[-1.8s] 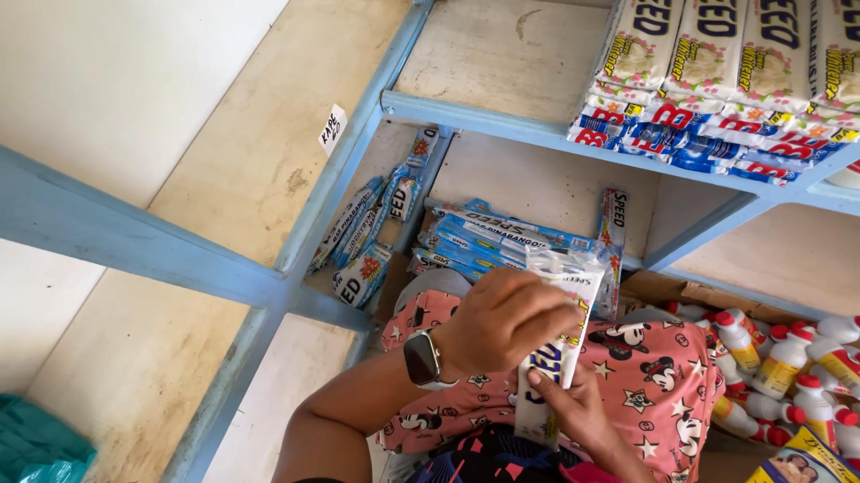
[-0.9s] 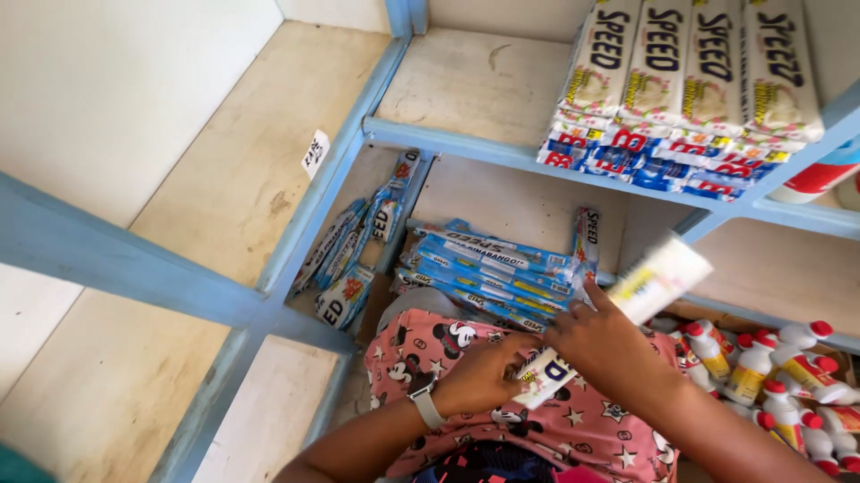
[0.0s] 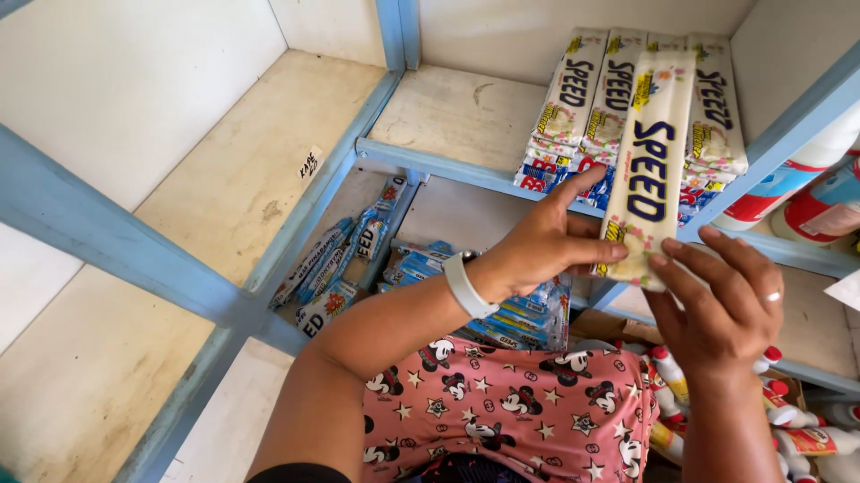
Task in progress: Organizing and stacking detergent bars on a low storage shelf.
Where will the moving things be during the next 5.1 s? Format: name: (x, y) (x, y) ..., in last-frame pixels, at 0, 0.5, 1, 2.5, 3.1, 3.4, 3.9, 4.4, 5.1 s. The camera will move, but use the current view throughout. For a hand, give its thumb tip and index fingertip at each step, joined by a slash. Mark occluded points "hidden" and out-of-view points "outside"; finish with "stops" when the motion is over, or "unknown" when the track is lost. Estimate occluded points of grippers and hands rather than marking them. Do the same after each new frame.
white Speed detergent bar: (648, 169) (657, 139) (671, 105) (671, 88) stops
blue Speed detergent bar: (552, 268) (552, 268) (552, 268) (552, 268) (552, 268) (552, 268) (552, 268) (561, 287) (544, 296)
left hand: (615, 252)/(604, 174) (627, 186)/(622, 131) (642, 159)/(660, 153) (644, 154)/(659, 142) (645, 171)/(678, 137) (625, 218)/(653, 192) (482, 316)/(483, 294) (484, 312)/(483, 302) (489, 320)/(489, 300)
right hand: (645, 269)/(656, 257) (672, 202)/(675, 190) (700, 159)/(697, 147) (685, 165)/(690, 155) (652, 194)/(712, 147) (639, 230)/(691, 206) (556, 345)/(566, 338) (554, 326)/(558, 326) (573, 321)/(569, 313)

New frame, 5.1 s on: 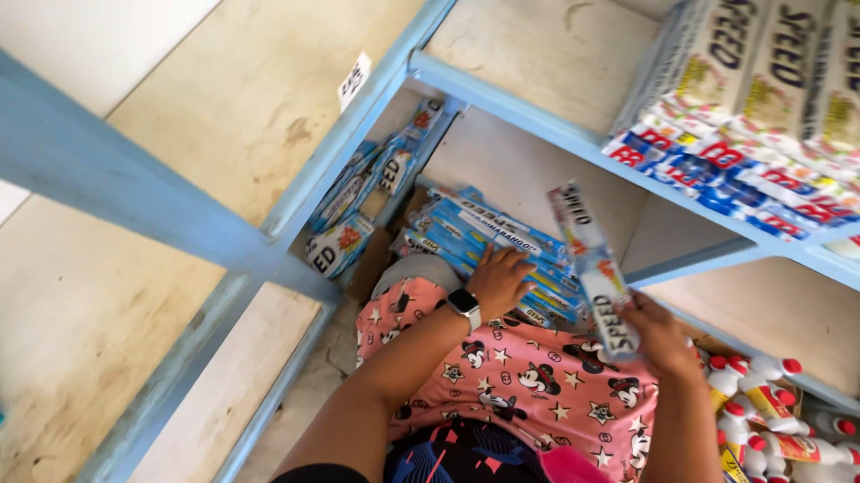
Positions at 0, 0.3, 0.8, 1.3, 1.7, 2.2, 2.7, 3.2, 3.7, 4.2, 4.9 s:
blue Speed detergent bar: (593, 271) (542, 319) (582, 316) (634, 302) (738, 227) (713, 231) (703, 289) (620, 285) (588, 335) (590, 336) (569, 371)
left hand: (531, 287)/(535, 266) (521, 278)/(526, 277) (589, 306)/(597, 265) (629, 317)/(639, 255) (630, 386)/(652, 331) (602, 392)/(616, 400) (618, 469)/(643, 478) (686, 310)/(720, 311) (641, 328)/(644, 302) (609, 343)/(598, 316) (625, 349)/(649, 320)
right hand: (621, 305)/(614, 294) (573, 367)/(563, 346) (582, 360)/(556, 331) (649, 363)/(563, 368) (729, 296)/(632, 273) (737, 289)/(637, 237) (781, 240)/(662, 199) (578, 268)/(515, 260) (630, 322)/(643, 298) (639, 321)/(643, 312) (545, 361)/(530, 353)

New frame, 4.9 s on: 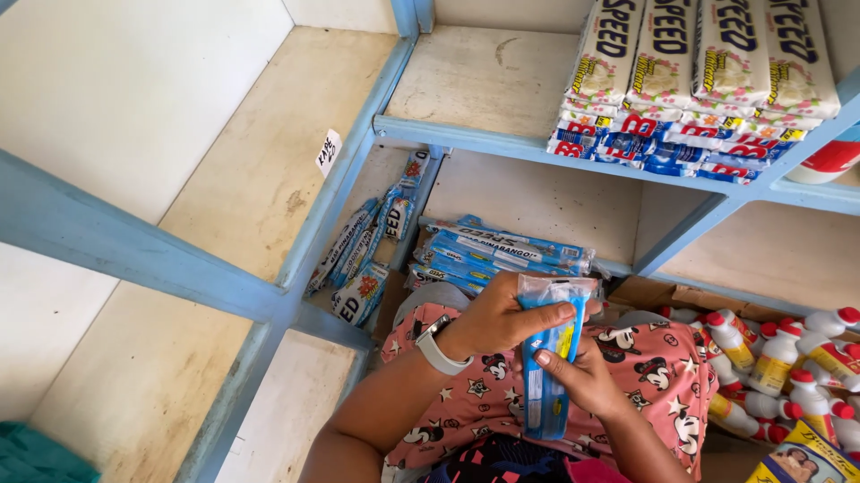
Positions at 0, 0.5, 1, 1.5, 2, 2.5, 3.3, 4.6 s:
blue Speed detergent bar: (551, 356) (595, 323) (616, 216) (642, 198) (661, 102) (692, 32) (673, 24) (673, 43)
left hand: (569, 315)/(592, 287) (579, 459)/(622, 446) (587, 382)/(617, 365) (608, 325)/(640, 311) (630, 199)/(659, 184) (658, 160)/(668, 108) (630, 112)/(645, 76) (499, 309)/(506, 286)
right hand: (541, 356)/(528, 353) (576, 346)/(558, 310) (597, 234)/(583, 205) (624, 204)/(610, 177) (674, 204)/(684, 174) (662, 263)/(674, 241) (675, 113)/(678, 95) (531, 324)/(540, 294)

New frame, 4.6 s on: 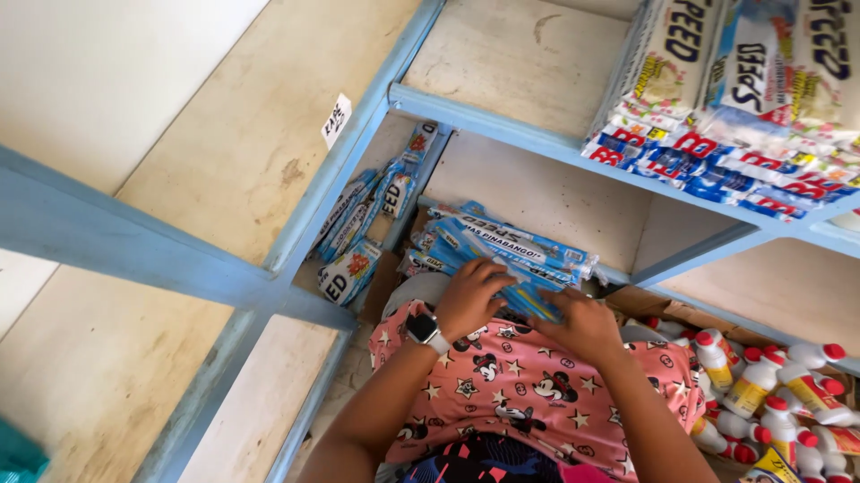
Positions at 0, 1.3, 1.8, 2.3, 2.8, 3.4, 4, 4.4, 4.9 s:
blue Speed detergent bar: (517, 288) (582, 325) (697, 240) (681, 246) (698, 182) (726, 91) (707, 69) (719, 26) (725, 26)
left hand: (503, 305)/(514, 282) (573, 325)/(577, 267) (582, 390)/(600, 374) (588, 358)/(624, 336) (619, 288)/(626, 232) (651, 188)/(655, 132) (621, 228)/(649, 181) (632, 194)/(661, 129) (637, 165)/(673, 112)
right hand: (535, 323)/(546, 292) (570, 395)/(559, 338) (690, 238)/(641, 183) (680, 236)/(629, 189) (718, 233)/(649, 195) (691, 266)/(691, 196) (670, 259)/(703, 200) (664, 263)/(704, 206) (687, 242)/(730, 206)

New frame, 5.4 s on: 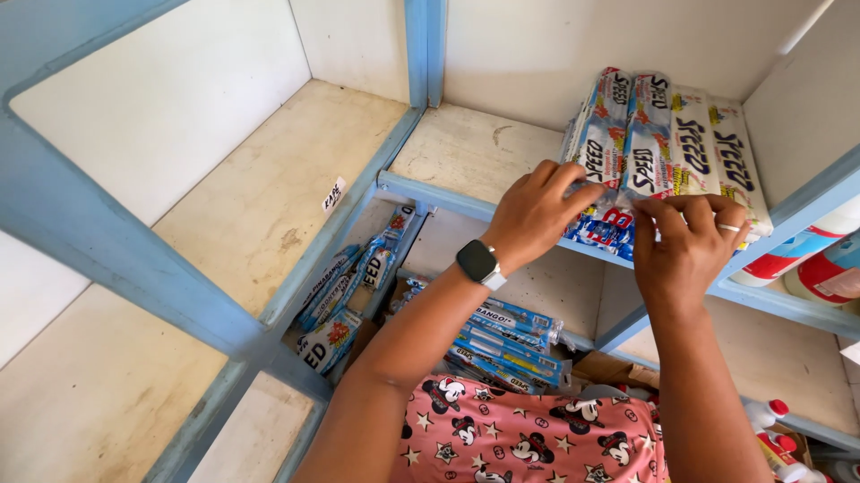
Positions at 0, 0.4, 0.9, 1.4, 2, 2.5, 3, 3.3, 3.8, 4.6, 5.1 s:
blue Speed detergent bar: (603, 134) (594, 147) (580, 170) stops
blue Speed detergent bar: hidden hidden hidden (483, 345) (478, 344) (548, 341) (541, 334) (566, 330) (582, 259) (583, 241) (591, 199)
left hand: (576, 203)/(589, 193) (579, 231)/(591, 222) (503, 314)/(510, 308) (494, 359)/(497, 352) (476, 351)/(481, 339) (528, 338)/(520, 314) (522, 346)/(522, 302) (547, 306)/(549, 260) (541, 333)/(538, 276) (549, 356)/(568, 340) (548, 284)/(576, 266)
right hand: (646, 217)/(643, 211) (622, 240)/(627, 236) (643, 464)/(643, 446) (650, 482)/outside (605, 381)/(608, 376) (520, 407)/(524, 379) (525, 417)/(515, 367) (582, 411)/(539, 333) (613, 300)/(557, 265) (618, 275)/(558, 240) (663, 260)/(584, 224)

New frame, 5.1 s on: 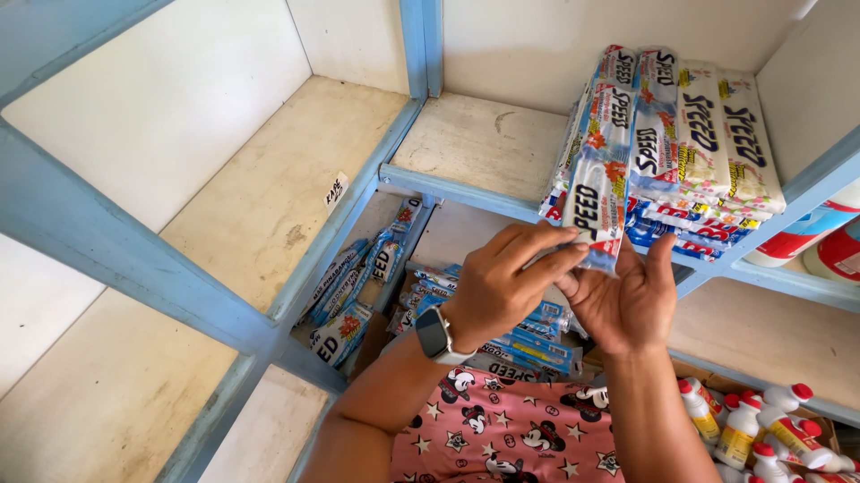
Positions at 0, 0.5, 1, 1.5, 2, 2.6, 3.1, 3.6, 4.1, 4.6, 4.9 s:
blue Speed detergent bar: (602, 177) (609, 123) (601, 111) (607, 105) (604, 109) (603, 112) (583, 133) stops
blue Speed detergent bar: hidden hidden hidden hidden hidden hidden hidden (498, 330) (550, 323) (559, 327) (563, 349)
left hand: (555, 264)/(582, 244) (573, 193)/(597, 177) (578, 177)/(580, 170) (581, 159)/(588, 153) (576, 169)/(579, 161) (568, 180)/(583, 169) (506, 282)/(507, 277) (480, 332)/(497, 310) (503, 340)/(515, 300) (518, 367)/(549, 363) (525, 372)/(560, 378)
right hand: (676, 235)/(594, 202) (628, 207)/(646, 179) (623, 186)/(628, 177) (631, 176)/(628, 167) (632, 186)/(633, 178) (624, 200)/(624, 200) (537, 343)/(537, 331) (532, 364)/(533, 329) (578, 344)/(603, 310) (631, 286)/(642, 231) (561, 366)/(548, 315)

